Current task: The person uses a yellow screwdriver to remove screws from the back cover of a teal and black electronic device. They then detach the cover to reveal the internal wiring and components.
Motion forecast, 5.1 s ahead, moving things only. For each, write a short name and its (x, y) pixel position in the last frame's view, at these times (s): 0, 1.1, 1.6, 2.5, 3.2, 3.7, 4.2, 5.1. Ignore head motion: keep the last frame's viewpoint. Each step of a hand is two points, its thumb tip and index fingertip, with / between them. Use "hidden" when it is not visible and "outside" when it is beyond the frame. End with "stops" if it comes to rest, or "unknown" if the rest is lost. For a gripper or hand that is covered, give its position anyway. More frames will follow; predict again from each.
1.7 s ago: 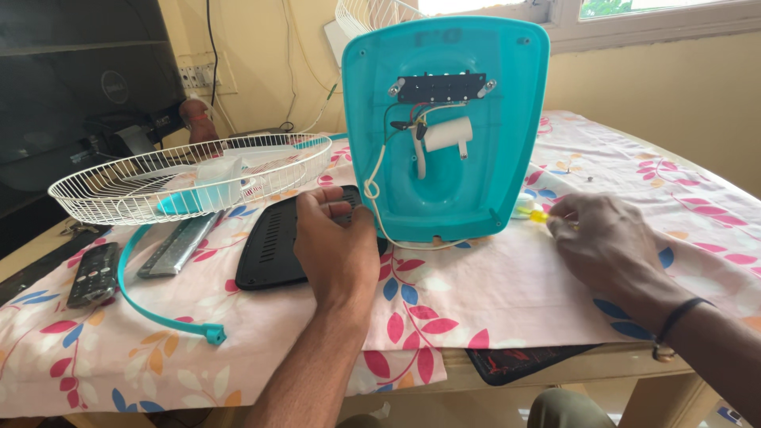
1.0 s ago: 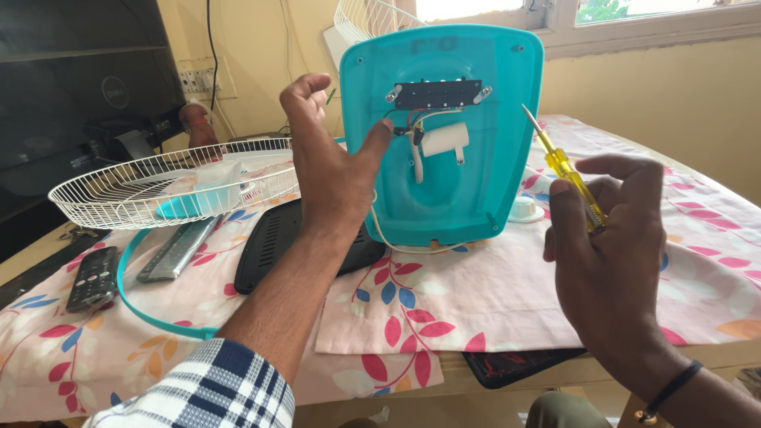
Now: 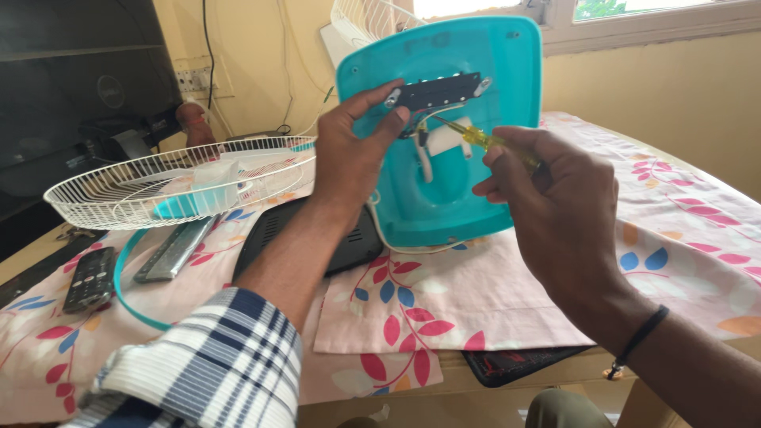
yellow screwdriver: (485, 140) (463, 130) (463, 128) (457, 126) (432, 117) (422, 117) (436, 130) (427, 136)
right hand: (498, 155)/(496, 136) (482, 137)/(472, 131) (480, 134)/(471, 126) (474, 129)/(466, 121) (437, 117)/(428, 103) (438, 148)/(410, 113) (429, 136)/(432, 117) (458, 177)/(422, 146)

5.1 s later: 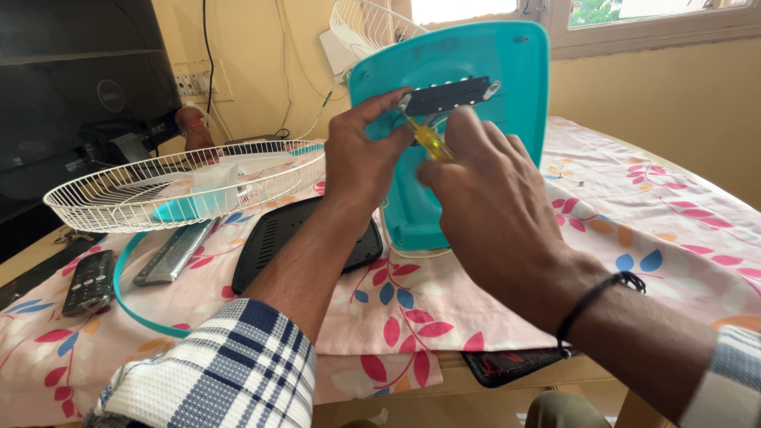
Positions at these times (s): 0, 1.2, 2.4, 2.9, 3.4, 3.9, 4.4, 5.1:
yellow screwdriver: (428, 139) (450, 128) (431, 129) (431, 124) (415, 123) (420, 125) (424, 127) (413, 124)
right hand: (458, 180)/(423, 149) (460, 139)/(466, 129) (449, 131)/(438, 124) (448, 125)/(441, 116) (412, 131)/(422, 131) (441, 157)/(401, 126) (428, 138)/(428, 117) (442, 137)/(405, 105)

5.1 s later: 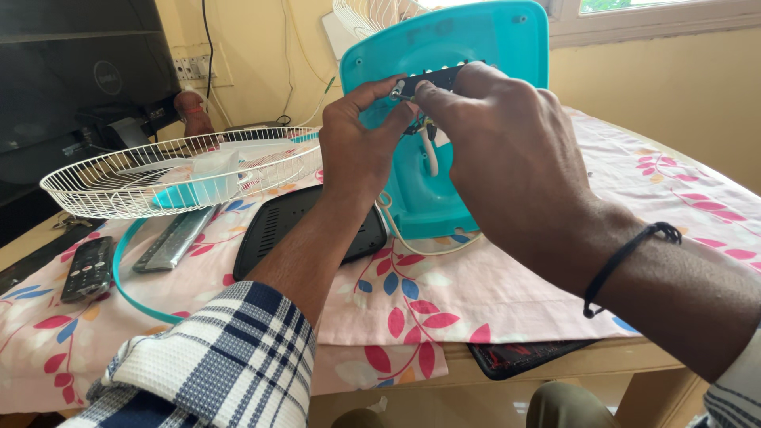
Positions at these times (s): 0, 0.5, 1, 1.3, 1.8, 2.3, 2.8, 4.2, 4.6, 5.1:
yellow screwdriver: (424, 108) (435, 129) (446, 125) (447, 119) (433, 119) (432, 121) (424, 120) (413, 105) (416, 115) (429, 127)
right hand: (455, 122)/(416, 87) (422, 140)/(412, 110) (452, 146)/(439, 130) (448, 131)/(434, 111) (450, 126)/(431, 133) (449, 120)/(428, 131) (440, 116)/(432, 129) (450, 134)/(431, 106) (437, 134)/(424, 103) (440, 130)/(444, 138)

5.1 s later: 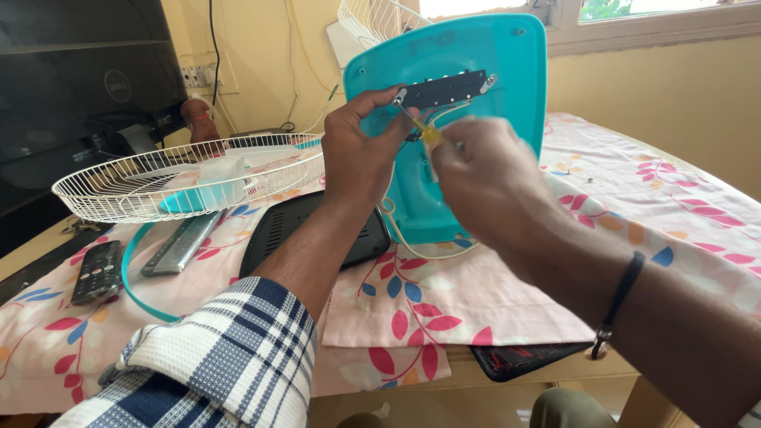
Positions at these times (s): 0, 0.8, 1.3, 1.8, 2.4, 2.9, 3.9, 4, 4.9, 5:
yellow screwdriver: (429, 136) (427, 132) (433, 133) (425, 122) (423, 122) (421, 124) (416, 130) (416, 126) stops
right hand: (440, 139)/(444, 146) (425, 134)/(438, 156) (432, 143)/(430, 121) (433, 124)/(430, 127) (423, 122)/(433, 114) (431, 148)/(417, 110) (415, 137)/(416, 148) (415, 135)/(412, 141) (429, 144)/(436, 147) (433, 151)/(440, 145)

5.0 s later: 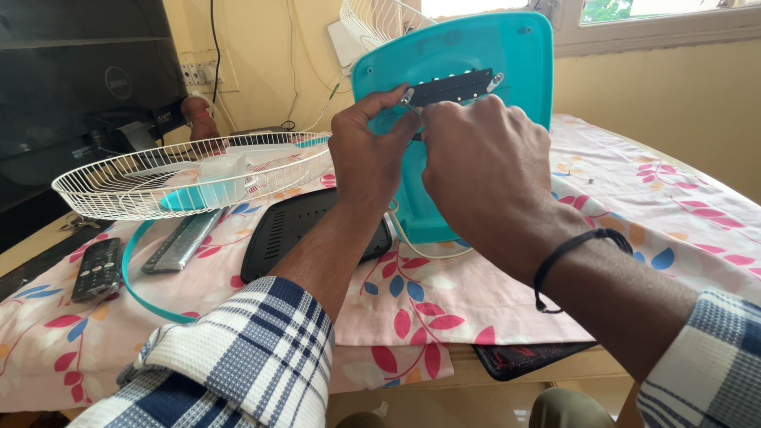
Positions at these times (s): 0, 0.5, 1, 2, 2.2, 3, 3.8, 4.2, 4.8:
yellow screwdriver: (422, 121) (440, 120) (445, 154) (422, 119) (442, 125) (434, 125) (427, 125) (451, 126) (451, 138)
right hand: (437, 150)/(444, 144) (440, 127)/(443, 131) (437, 134)/(420, 147) (435, 156)/(437, 145) (434, 140)/(428, 124) (442, 127)/(431, 147) (442, 147)/(435, 130) (449, 144)/(437, 118) (454, 156)/(459, 155)

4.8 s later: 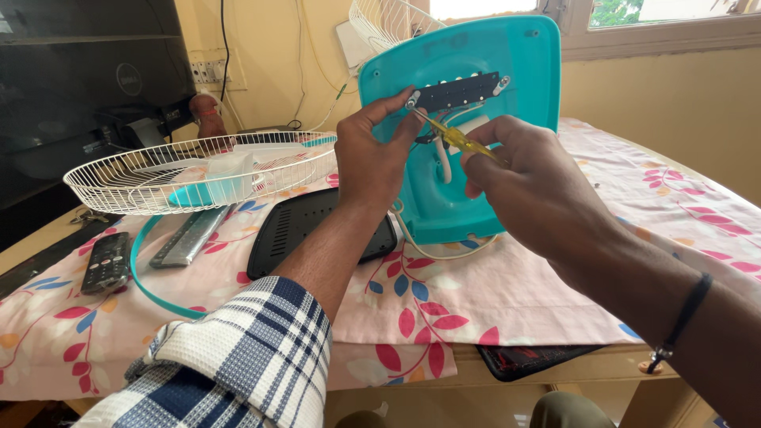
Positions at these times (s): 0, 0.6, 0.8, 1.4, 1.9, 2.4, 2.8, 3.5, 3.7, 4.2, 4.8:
yellow screwdriver: (458, 139) (461, 138) (449, 135) (434, 119) (435, 122) (436, 130) (439, 133) (449, 123) (437, 126) (437, 120) (434, 130)
right hand: (460, 156)/(465, 155) (460, 157)/(460, 136) (445, 153)/(442, 123) (436, 123)/(427, 115) (433, 135)/(424, 122) (414, 120)/(426, 105) (427, 132)/(435, 134) (440, 125)/(437, 110) (452, 121)/(452, 155) (445, 121)/(432, 125) (444, 139)/(428, 122)

